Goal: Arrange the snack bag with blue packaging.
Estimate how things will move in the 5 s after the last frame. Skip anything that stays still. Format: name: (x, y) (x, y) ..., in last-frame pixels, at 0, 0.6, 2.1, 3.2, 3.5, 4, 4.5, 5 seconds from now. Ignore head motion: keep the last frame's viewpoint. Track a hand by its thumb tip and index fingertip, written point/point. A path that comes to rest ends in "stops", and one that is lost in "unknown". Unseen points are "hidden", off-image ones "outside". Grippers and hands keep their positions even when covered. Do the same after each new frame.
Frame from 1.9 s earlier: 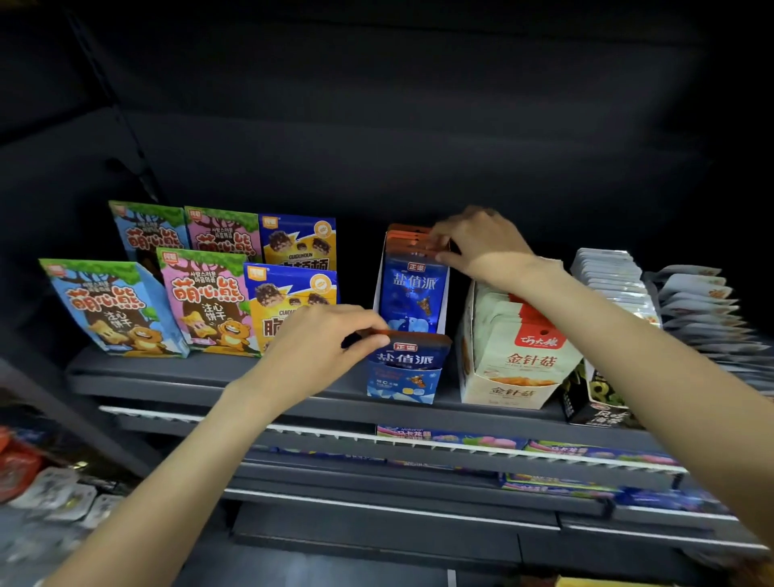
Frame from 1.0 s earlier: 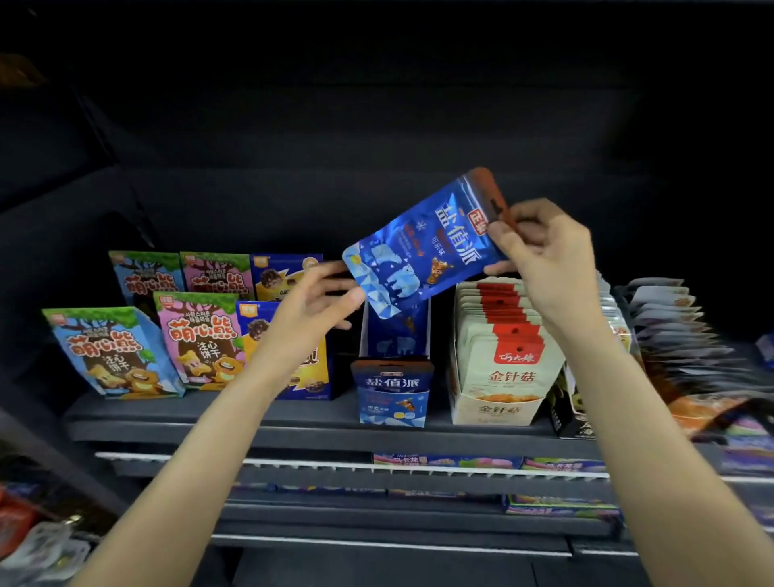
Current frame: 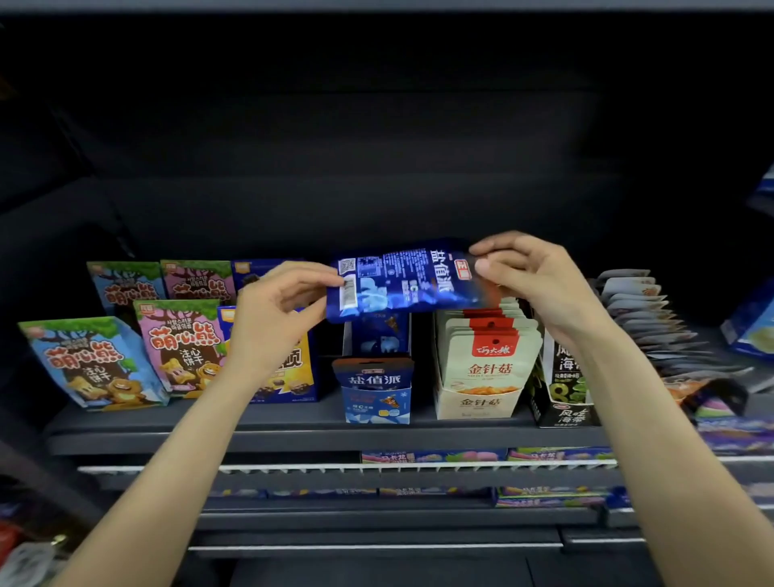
blue snack pouch: (411, 282) (415, 274) (377, 359) hidden hidden hidden hidden hidden
blue snack pouch: (380, 332) (380, 332) (380, 332) (383, 265) (406, 266) (405, 254) (404, 261) (409, 263)
left hand: (328, 298)/(342, 277) (341, 303)/(345, 289) (356, 370)/(358, 334) (342, 307)/(325, 287) (344, 287)/(349, 300) (330, 264)/(339, 272) (352, 297)/(349, 267) (350, 303)/(346, 258)
right hand: (478, 256)/(471, 248) (487, 249)/(482, 230) (381, 328)/(373, 332) (440, 233)/(441, 229) (471, 242)/(474, 238) (480, 244)/(477, 242) (466, 276)/(468, 236) (491, 262)/(472, 233)

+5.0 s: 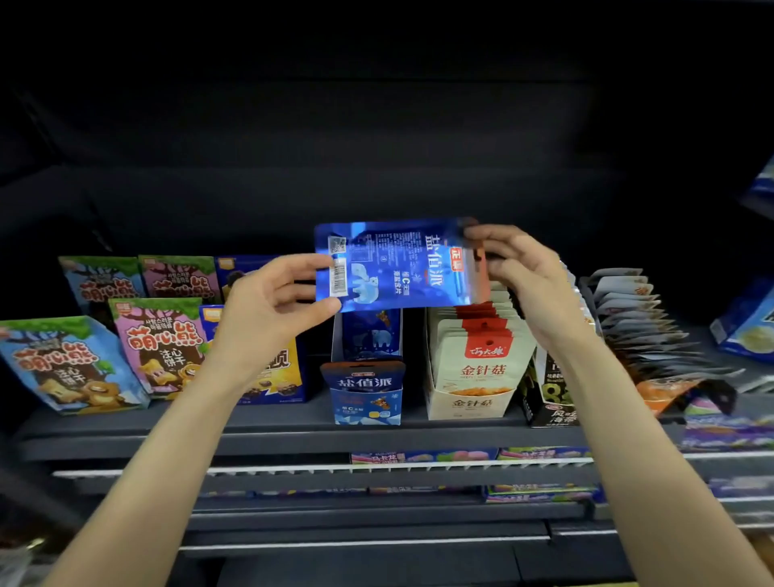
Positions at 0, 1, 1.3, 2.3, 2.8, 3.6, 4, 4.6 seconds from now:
blue snack pouch: (402, 264) (365, 341) (365, 352) hidden hidden hidden hidden hidden
blue snack pouch: (370, 332) (370, 332) (370, 332) (376, 250) (414, 265) (410, 243) (418, 262) (409, 262)
left hand: (339, 304)/(335, 257) (340, 372)/(343, 357) (341, 353)/(341, 334) (329, 310)/(327, 305) (344, 302)/(347, 299) (326, 273)/(327, 280) (367, 327)/(360, 318) (359, 330)/(350, 316)
right hand: (485, 261)/(467, 231) (360, 316)/(359, 306) (365, 328)/(375, 335) (425, 218)/(431, 217) (461, 221)/(464, 220) (493, 202)/(470, 220) (478, 224)/(470, 219) (477, 216)/(461, 206)

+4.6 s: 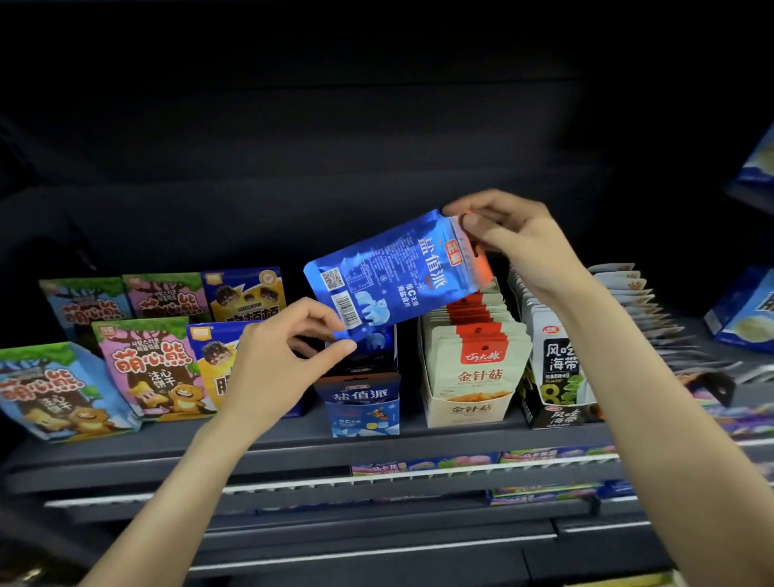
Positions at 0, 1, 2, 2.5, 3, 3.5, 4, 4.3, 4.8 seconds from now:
blue snack pouch: (397, 275) (361, 351) hidden hidden hidden hidden hidden hidden hidden
blue snack pouch: (374, 345) (374, 345) (352, 321) (381, 235) (407, 261) (442, 301) (442, 297) (426, 265) (392, 258)
left hand: (351, 343)/(340, 330) (330, 358)/(349, 360) (328, 350)/(346, 357) (327, 295)/(317, 269) (341, 289)/(340, 283) (357, 322)/(362, 317) (387, 353)/(383, 333) (348, 298)/(355, 292) (323, 321)/(326, 303)
right hand: (465, 221)/(448, 212) (357, 328)/(358, 326) (365, 281)/(368, 270) (441, 209)/(452, 207) (469, 228)/(468, 232) (499, 231)/(482, 220) (505, 224)/(490, 207) (506, 226)/(480, 209) (454, 220)/(453, 220)

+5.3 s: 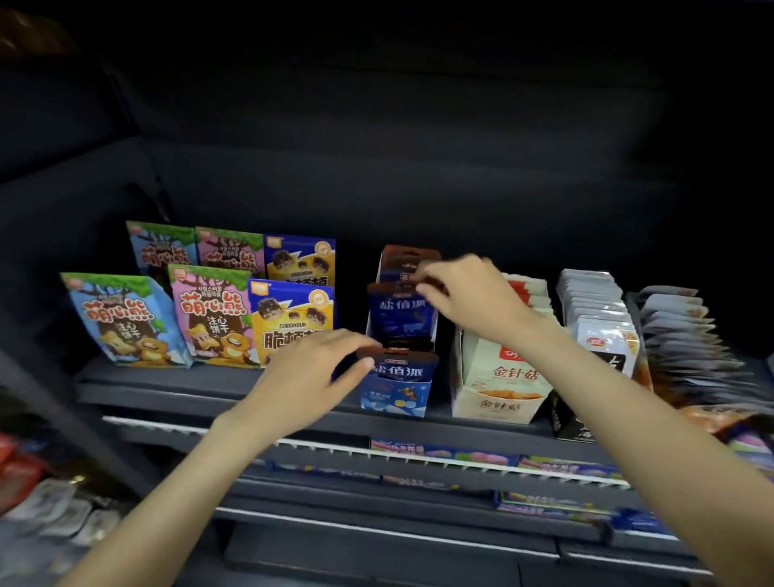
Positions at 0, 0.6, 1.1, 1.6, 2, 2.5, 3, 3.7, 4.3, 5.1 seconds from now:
blue snack pouch: (403, 315) (397, 332) hidden hidden hidden hidden hidden hidden hidden hidden
blue snack pouch: (406, 271) (406, 292) (407, 286) (479, 212) (471, 247) (476, 257) (483, 259) (461, 238) (417, 243) hidden
left hand: (372, 358)/(381, 342) (372, 358)/(379, 343) (380, 353)/(382, 336) (378, 257)/(389, 252) (390, 231)/(423, 237) (416, 273)/(418, 248) (412, 275)/(405, 246) (394, 292)/(399, 314) (389, 341)/(399, 340) (390, 344)/(395, 338)
right hand: (416, 281)/(414, 276) (425, 253)/(419, 248) (431, 243)/(428, 232) (554, 192)/(559, 192) (556, 237)/(557, 224) (561, 262)/(544, 236) (570, 241)/(552, 214) (508, 193)/(514, 198) (445, 214)/(446, 206) (424, 255)/(417, 238)

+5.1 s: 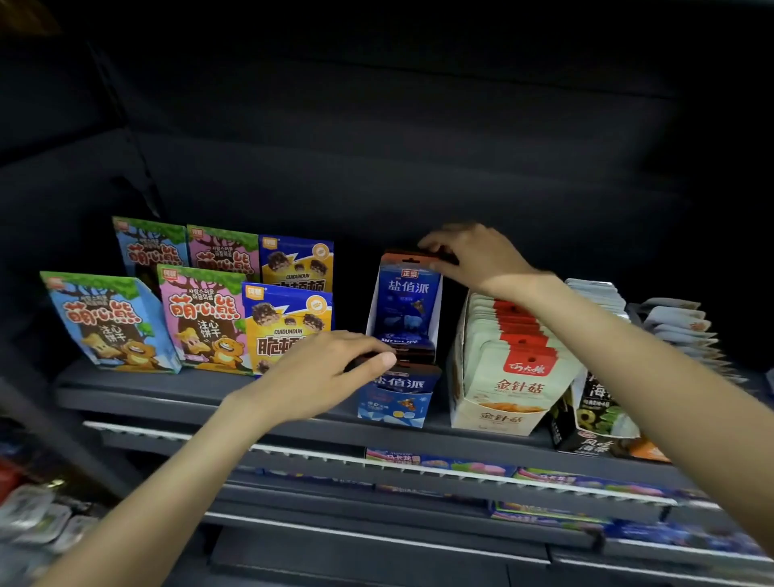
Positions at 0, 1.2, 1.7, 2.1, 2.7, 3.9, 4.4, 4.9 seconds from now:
blue snack pouch: (406, 303) (463, 239) (489, 246) (472, 244) (453, 248) (470, 255) (413, 274) (406, 320)
left hand: (393, 356)/(396, 347) (392, 283)/(391, 250) (490, 313)/(455, 230) (446, 253)/(444, 223) (422, 255)/(416, 227) (411, 210)/(413, 200) (383, 229)/(382, 222) (384, 293)/(391, 274)
right hand: (426, 261)/(419, 243) (504, 203)/(523, 208) (526, 202)/(543, 200) (548, 188)/(555, 172) (497, 302)/(511, 268) (495, 314)/(494, 298) (490, 332)/(484, 317) (475, 298)/(468, 284)

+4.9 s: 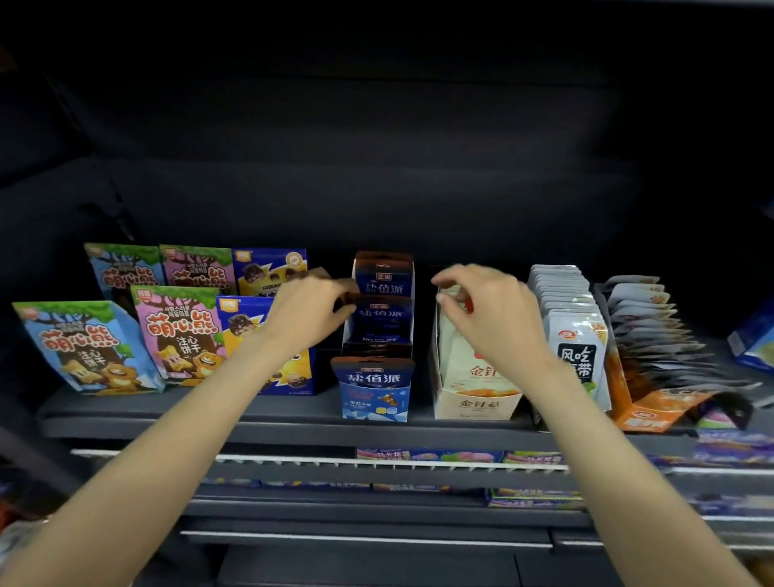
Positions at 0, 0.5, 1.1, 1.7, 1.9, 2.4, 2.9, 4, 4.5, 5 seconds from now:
blue snack pouch: (381, 318) (379, 324) (379, 333) (381, 341) (379, 330) hidden hidden hidden hidden hidden
blue snack pouch: (385, 281) (376, 284) (375, 292) (377, 280) (378, 279) (389, 257) (419, 236) (447, 247) (416, 259) (424, 218)
left hand: (357, 294)/(363, 275) (351, 304)/(357, 298) (351, 317)/(356, 313) (353, 326)/(357, 317) (352, 311)/(355, 307) (359, 322)/(362, 312) (359, 266)/(361, 254) (360, 281)/(362, 257) (360, 288)/(361, 271) (356, 299)/(354, 284)
right hand: (441, 291)/(433, 277) (389, 260)/(380, 255) (388, 259)/(378, 240) (402, 225)/(402, 217) (398, 237)/(396, 229) (426, 206)/(424, 198) (488, 209)/(494, 198) (508, 214)/(510, 207) (481, 223)/(476, 216) (488, 184)/(492, 179)

